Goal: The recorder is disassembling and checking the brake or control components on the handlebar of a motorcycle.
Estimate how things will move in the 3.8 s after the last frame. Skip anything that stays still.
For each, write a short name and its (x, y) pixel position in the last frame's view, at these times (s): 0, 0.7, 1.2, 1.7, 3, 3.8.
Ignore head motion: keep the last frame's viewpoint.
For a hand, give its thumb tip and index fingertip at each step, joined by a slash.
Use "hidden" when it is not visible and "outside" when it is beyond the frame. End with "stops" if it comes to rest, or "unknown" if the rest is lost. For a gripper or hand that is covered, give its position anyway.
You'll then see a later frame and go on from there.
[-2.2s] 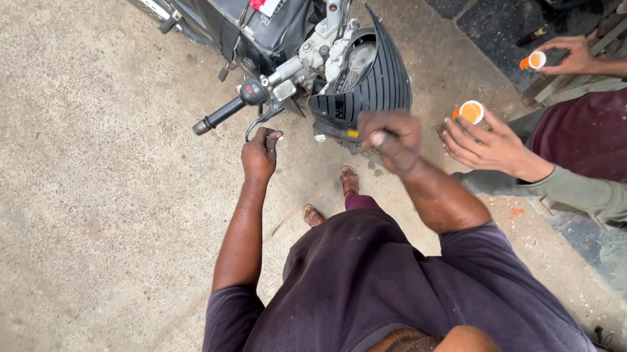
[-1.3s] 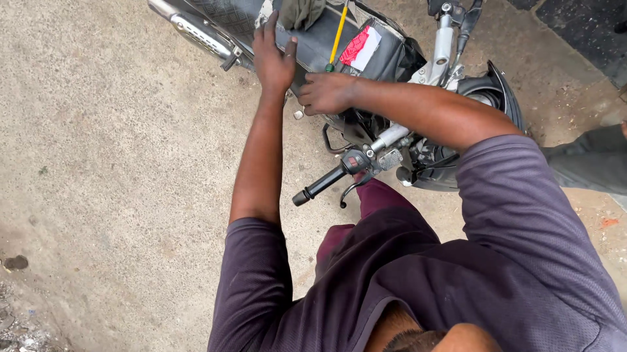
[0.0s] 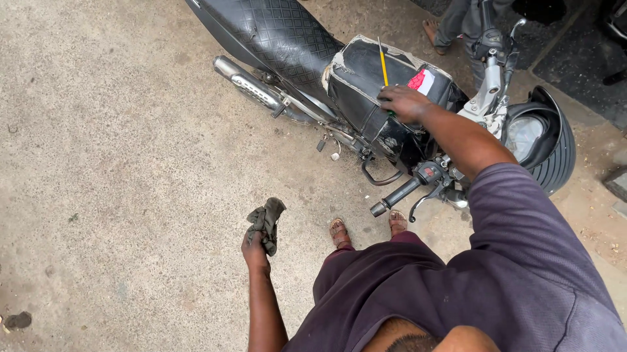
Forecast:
dirty grey-green rag: (265, 223) (336, 247) (446, 236) (605, 272) (435, 125) (450, 73)
left hand: (259, 231)/(260, 225) (337, 269)/(310, 237) (463, 250)/(446, 224) (621, 283)/(615, 263) (447, 124)/(428, 127) (460, 68)/(444, 77)
right hand: (396, 114)/(380, 110) (356, 212)/(333, 182) (428, 269)/(430, 264) (545, 266)/(550, 247) (625, 71)/(621, 60) (617, 62)/(610, 56)

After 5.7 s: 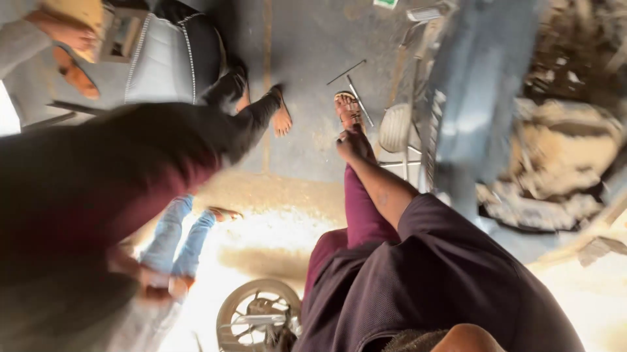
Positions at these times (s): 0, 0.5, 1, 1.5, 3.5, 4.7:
dirty grey-green rag: hidden (262, 274) (161, 237) (245, 288) hidden hidden
T-handle socket wrench with teal grip: hidden hidden hidden hidden (293, 43) (76, 145)
right hand: (337, 139)/(341, 134) (336, 209)/(331, 205) (427, 219)/(429, 213) (388, 212)/(387, 201) (301, 40)/outside (66, 170)/(35, 118)

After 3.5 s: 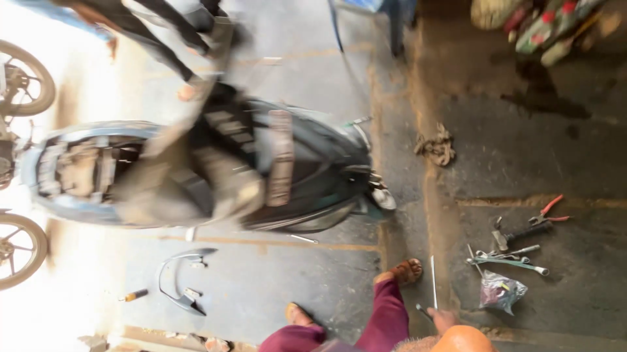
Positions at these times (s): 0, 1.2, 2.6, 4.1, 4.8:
dirty grey-green rag: hidden hidden (308, 143) outside outside
T-handle socket wrench with teal grip: (433, 288) (511, 299) outside outside outside
right hand: (431, 298)/(439, 307) (513, 295)/(526, 307) outside outside outside

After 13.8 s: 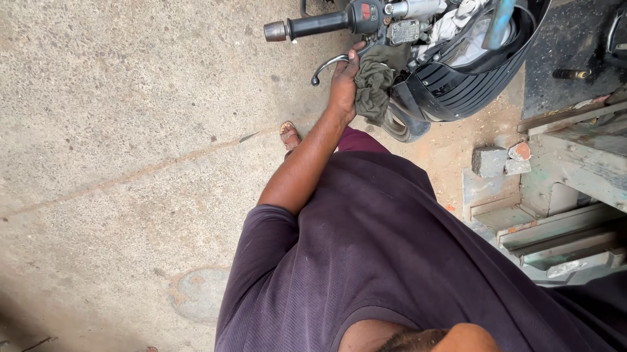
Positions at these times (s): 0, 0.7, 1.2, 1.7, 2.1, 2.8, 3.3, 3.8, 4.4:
green-handled screwdriver with yellow shaft: hidden hidden outside outside outside (560, 47) (507, 30) (508, 20) outside
dirty grey-green rag: (375, 86) (382, 85) (362, 44) outside outside hidden hidden hidden hidden
left hand: (354, 52)/(368, 44) (376, 51)/(383, 55) outside outside outside unknown

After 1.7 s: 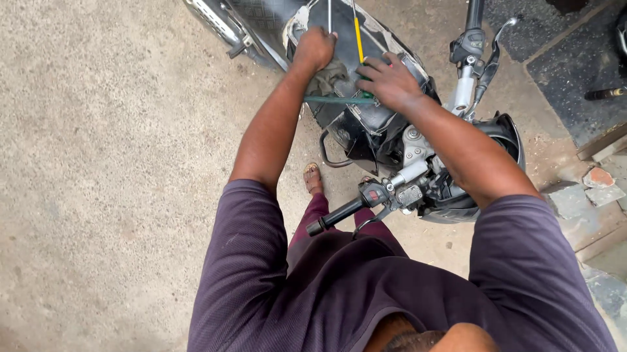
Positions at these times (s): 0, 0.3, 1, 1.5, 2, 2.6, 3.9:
green-handled screwdriver with yellow shaft: (360, 51) (427, 40) (520, 95) (457, 106) (450, 103) (416, 95) (397, 99)
T-handle socket wrench with teal grip: (330, 61) (317, 26) outside stops
right hand: (375, 88)/(359, 82) (428, 71)/(434, 59) (545, 116)/(557, 104) (481, 114)/(517, 99) (468, 113)/(501, 98) (409, 102)/(410, 101) (383, 97)/(388, 90)

